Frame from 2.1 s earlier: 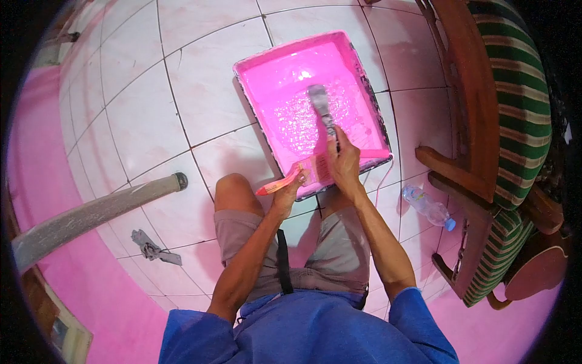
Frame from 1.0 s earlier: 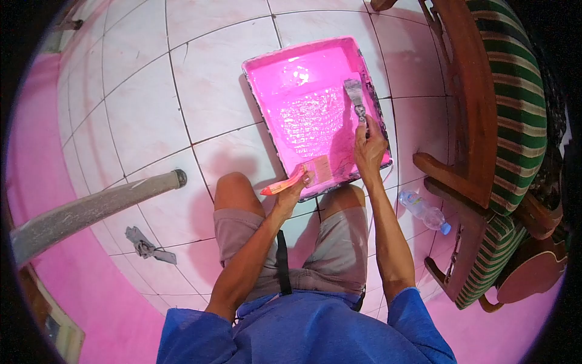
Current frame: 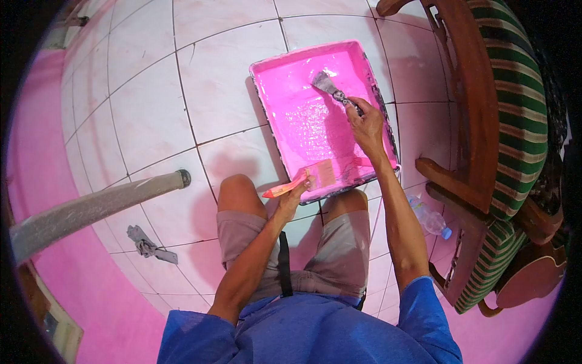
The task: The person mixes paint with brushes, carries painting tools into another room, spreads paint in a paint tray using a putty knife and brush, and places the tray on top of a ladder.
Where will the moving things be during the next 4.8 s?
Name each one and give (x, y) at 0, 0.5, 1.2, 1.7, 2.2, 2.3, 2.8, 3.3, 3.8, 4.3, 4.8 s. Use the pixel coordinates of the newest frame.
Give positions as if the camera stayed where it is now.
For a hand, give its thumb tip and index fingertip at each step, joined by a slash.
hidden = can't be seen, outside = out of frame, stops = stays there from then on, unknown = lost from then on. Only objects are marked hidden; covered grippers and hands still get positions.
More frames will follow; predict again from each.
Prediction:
metal putty knife: (336, 94) (330, 91) (314, 94) (307, 95) (290, 83) (289, 80) (289, 75) (340, 73) (347, 80) (354, 72) (352, 74)
right hand: (348, 107)/(350, 101) (345, 103)/(346, 96) (329, 104)/(327, 100) (320, 105)/(321, 102) (299, 85)/(305, 82) (297, 80)/(305, 79) (294, 72)/(304, 76) (348, 75)/(358, 79) (353, 94)/(348, 80) (364, 87)/(364, 77) (360, 82)/(363, 75)

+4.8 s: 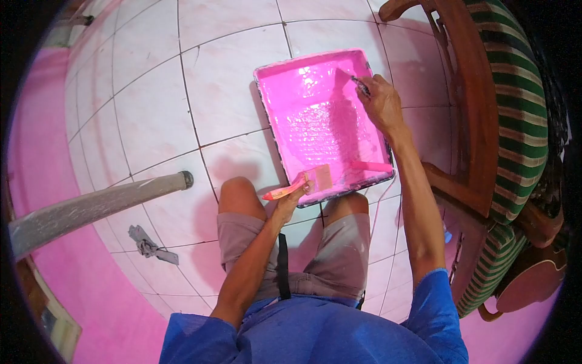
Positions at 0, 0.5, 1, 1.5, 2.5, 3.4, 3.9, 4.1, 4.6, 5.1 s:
metal putty knife: (353, 79) (354, 76) (353, 74) (332, 78) (286, 102) (370, 107) (349, 118) (329, 121) (295, 136) (307, 126)
right hand: (360, 87)/(363, 80) (365, 87)/(364, 77) (370, 80)/(366, 70) (340, 86)/(339, 76) (299, 116)/(291, 104) (377, 123)/(378, 119) (353, 136)/(358, 126) (334, 141)/(339, 133) (300, 157)/(303, 148) (318, 145)/(320, 138)

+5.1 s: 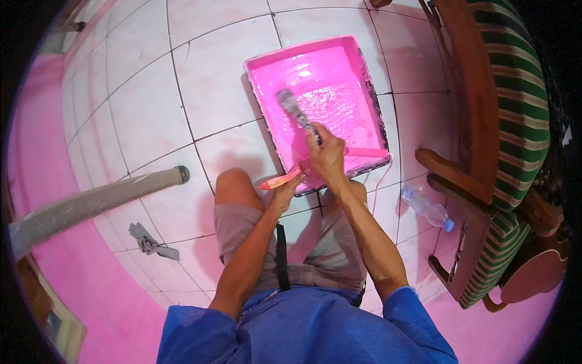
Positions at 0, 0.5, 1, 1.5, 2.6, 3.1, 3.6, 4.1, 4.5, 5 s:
metal putty knife: (298, 114) (366, 97) (362, 94) (336, 88) (299, 90) (305, 90) (320, 93) (331, 92) (354, 81) (350, 60)
right hand: (310, 132)/(312, 125) (370, 118)/(374, 110) (369, 112)/(373, 101) (348, 97)/(346, 97) (314, 98)/(310, 99) (318, 99)/(315, 100) (337, 103)/(333, 103) (349, 100)/(344, 101) (360, 94)/(356, 93) (362, 66)/(366, 65)

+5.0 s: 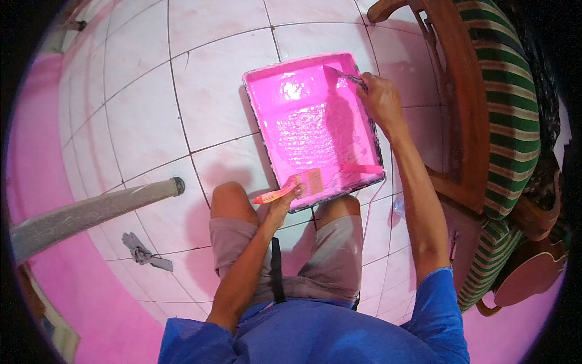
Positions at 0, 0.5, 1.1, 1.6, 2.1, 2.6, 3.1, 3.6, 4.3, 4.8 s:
metal putty knife: (348, 77) (335, 79) (336, 79) (323, 78) (305, 90) (283, 85) (268, 99) (271, 91) (288, 101) (333, 106)
right hand: (360, 84)/(364, 82) (347, 82)/(352, 75) (346, 81)/(349, 76) (334, 81)/(341, 80) (313, 91)/(320, 89) (295, 90)/(300, 86) (278, 105)/(279, 99) (284, 96)/(283, 90) (306, 111)/(301, 100) (343, 121)/(345, 111)

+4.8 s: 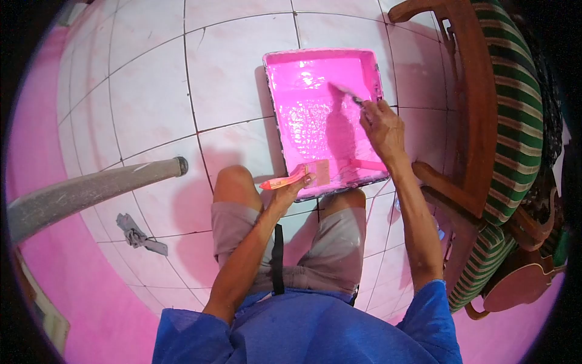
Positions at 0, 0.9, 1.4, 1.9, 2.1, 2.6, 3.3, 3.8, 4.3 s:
metal putty knife: (354, 97) (340, 79) (368, 80) (366, 78) (340, 75) (289, 96) (379, 110) (376, 120) (366, 130)
right hand: (362, 114)/(365, 104) (345, 92)/(349, 86) (377, 91)/(381, 88) (369, 86)/(375, 83) (340, 84)/(344, 79) (293, 117)/(297, 115) (384, 128)/(388, 123) (379, 139)/(382, 134) (364, 145)/(367, 146)

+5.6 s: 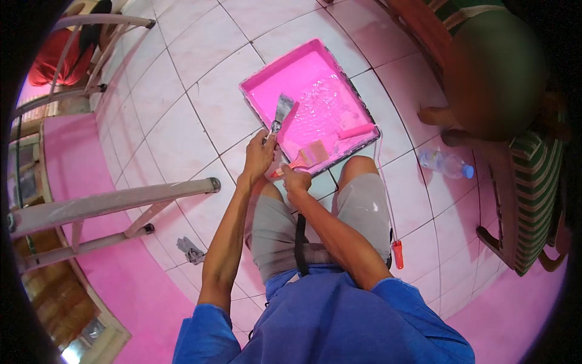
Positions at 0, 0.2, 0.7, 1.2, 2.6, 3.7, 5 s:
metal putty knife: (277, 121) (275, 121) (264, 105) (250, 99) (258, 113) (289, 99) (277, 99)
orange-handled paintbrush: (300, 161) (304, 162) (330, 112) (302, 74) (333, 72) (320, 87) (314, 95)
left hand: (275, 135)/(275, 140) (270, 134)/(271, 138) (256, 113)/(258, 122) (240, 105)/(242, 113) (252, 129)/(246, 121) (287, 119)/(281, 105) (278, 112)/(272, 106)
right hand: (283, 165)/(285, 176) (290, 168)/(292, 179) (343, 126)/(351, 123) (314, 73)/(319, 68) (341, 76)/(350, 77) (327, 92)/(330, 105) (326, 114)/(326, 107)

